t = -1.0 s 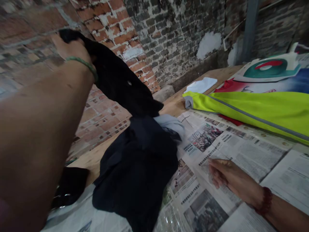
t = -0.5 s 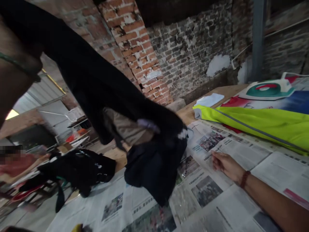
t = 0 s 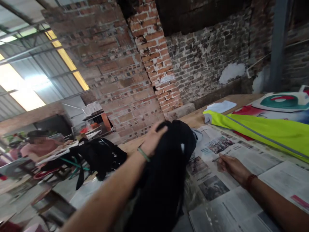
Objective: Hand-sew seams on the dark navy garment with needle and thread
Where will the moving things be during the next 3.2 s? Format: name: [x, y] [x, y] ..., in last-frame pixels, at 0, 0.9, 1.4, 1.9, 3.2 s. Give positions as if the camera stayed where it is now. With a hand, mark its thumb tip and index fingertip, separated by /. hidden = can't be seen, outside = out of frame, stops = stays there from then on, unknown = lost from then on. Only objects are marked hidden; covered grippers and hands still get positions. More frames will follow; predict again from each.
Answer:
black garment with white stripes: [162, 177] [206, 184] stops
dark navy garment: [186, 134] [164, 143] [158, 140] [163, 136] [171, 131]
light grey garment: [198, 137] [198, 137] [198, 137] [198, 137] [175, 141]
left hand: [166, 127]/[165, 119] [158, 153]/[160, 152] [149, 130]/[147, 130] [150, 138]/[153, 137] [157, 141]/[159, 140]

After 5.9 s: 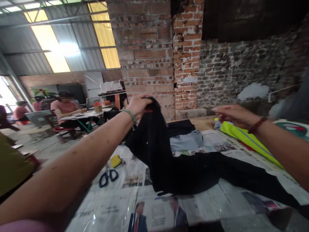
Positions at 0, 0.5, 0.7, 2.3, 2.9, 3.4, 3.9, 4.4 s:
black garment with white stripes: [179, 168] [196, 152] [206, 153] [166, 114] [204, 171] [199, 172] [188, 137] [203, 173]
left hand: [152, 102]/[153, 97] [171, 132]/[164, 113] [186, 149]/[182, 138] [173, 152]/[171, 137] [167, 199]/[159, 207] [137, 207]/[134, 183] [131, 148]/[137, 136] [125, 192]/[131, 184]
right hand: [213, 112]/[213, 113] [209, 112]/[207, 108] [227, 112]/[226, 110] unknown

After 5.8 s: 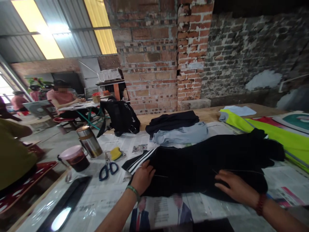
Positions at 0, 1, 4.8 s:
black garment with white stripes: [200, 166] [205, 168] [215, 196]
left hand: [153, 170]/[154, 170] [172, 163]/[174, 167] [165, 200]/[170, 202]
right hand: [218, 184]/[215, 182] [210, 144]/[206, 143] unknown

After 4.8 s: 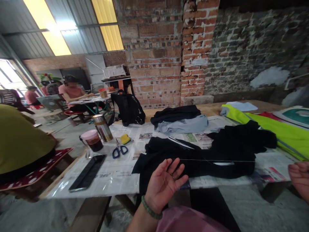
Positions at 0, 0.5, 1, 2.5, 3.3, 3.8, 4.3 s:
needle and thread: [232, 161] [234, 162] [223, 167] [200, 162] [195, 188] [207, 171] [223, 142]
left hand: [167, 162]/[170, 162] [163, 164]/[166, 164] [158, 164]/[160, 165] [172, 175]/[176, 180] [192, 189]/[196, 195] [192, 191]/[192, 195] [190, 195]/[191, 205]

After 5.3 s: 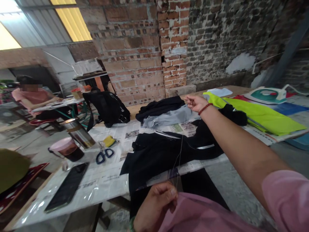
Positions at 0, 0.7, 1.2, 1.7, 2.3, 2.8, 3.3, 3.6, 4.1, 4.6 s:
black garment with white stripes: [183, 148] [183, 148] [183, 148] [186, 145] [176, 142] [177, 134] [176, 135] [171, 139] stops
needle and thread: [185, 101] [193, 94] [265, 115] [190, 145] [171, 121] [176, 121] [174, 122] [166, 117] [168, 132] [168, 136]
right hand: [187, 97]/[187, 97] [192, 94]/[192, 93] [268, 111]/[269, 111] [196, 145]/[192, 144] [171, 121]/[170, 123] [176, 121]/[175, 122] [175, 123]/[173, 123] [167, 117]/[165, 117] [170, 133]/[167, 135] [170, 135]/[168, 138]

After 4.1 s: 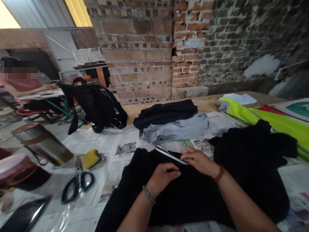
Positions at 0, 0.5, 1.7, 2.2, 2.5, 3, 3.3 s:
needle and thread: [182, 159] [182, 166] [184, 167] [186, 166] [185, 165] [182, 161] [178, 165]
left hand: [181, 173]/[181, 173] [180, 172]/[182, 171] [182, 172]/[184, 173] [184, 173]/[189, 171] [183, 170]/[189, 170] [178, 165]/[178, 169] [178, 165]/[178, 168]
right hand: [185, 160]/[181, 162] [186, 165]/[181, 169] [186, 166]/[185, 169] [185, 161]/[182, 159] [184, 162]/[180, 156] [185, 163]/[181, 160] [181, 170]/[177, 167]

